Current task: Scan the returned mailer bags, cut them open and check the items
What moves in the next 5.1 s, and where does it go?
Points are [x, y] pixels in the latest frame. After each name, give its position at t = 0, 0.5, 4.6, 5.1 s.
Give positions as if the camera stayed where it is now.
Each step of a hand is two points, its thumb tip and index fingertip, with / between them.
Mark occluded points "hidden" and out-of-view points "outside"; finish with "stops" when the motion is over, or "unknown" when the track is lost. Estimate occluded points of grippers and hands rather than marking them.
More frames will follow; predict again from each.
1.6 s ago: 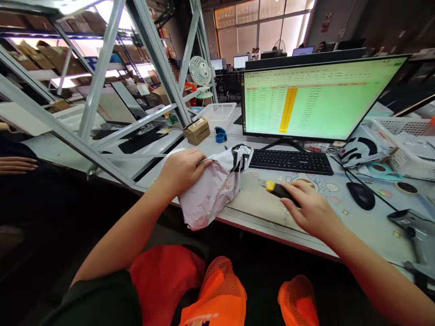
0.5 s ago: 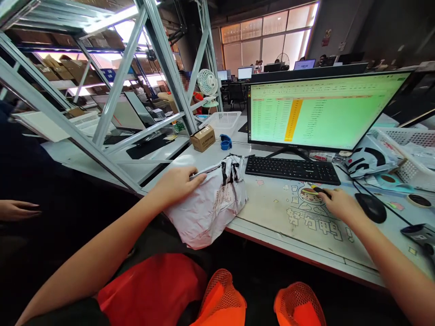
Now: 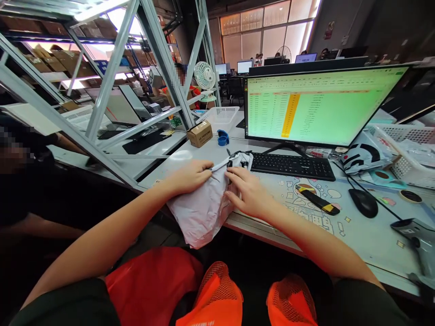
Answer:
white plastic mailer bag: [207, 201] [196, 213] hidden outside
cream and white padded mailer: hidden hidden [308, 222] [310, 230]
left hand: [209, 172]/[208, 177] [213, 180]/[203, 190] [301, 238]/[308, 215] [295, 192]/[284, 184]
right hand: [228, 194]/[225, 177] [209, 192]/[216, 192] unknown

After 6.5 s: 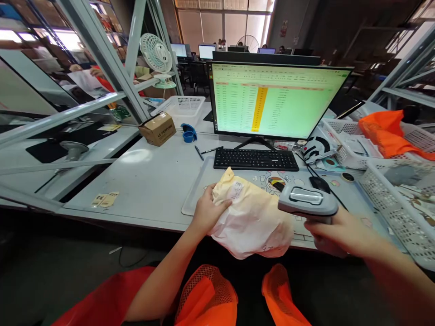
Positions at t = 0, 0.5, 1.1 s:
cream and white padded mailer: [250, 218] [224, 219] [211, 210]
gray handheld barcode scanner: [311, 210] [334, 194] [319, 189]
left hand: [230, 200]/[219, 185] [193, 201]/[180, 191] [179, 196]/[170, 191]
right hand: [303, 224]/[303, 221] [323, 197]/[327, 199] [274, 172]/[274, 166]

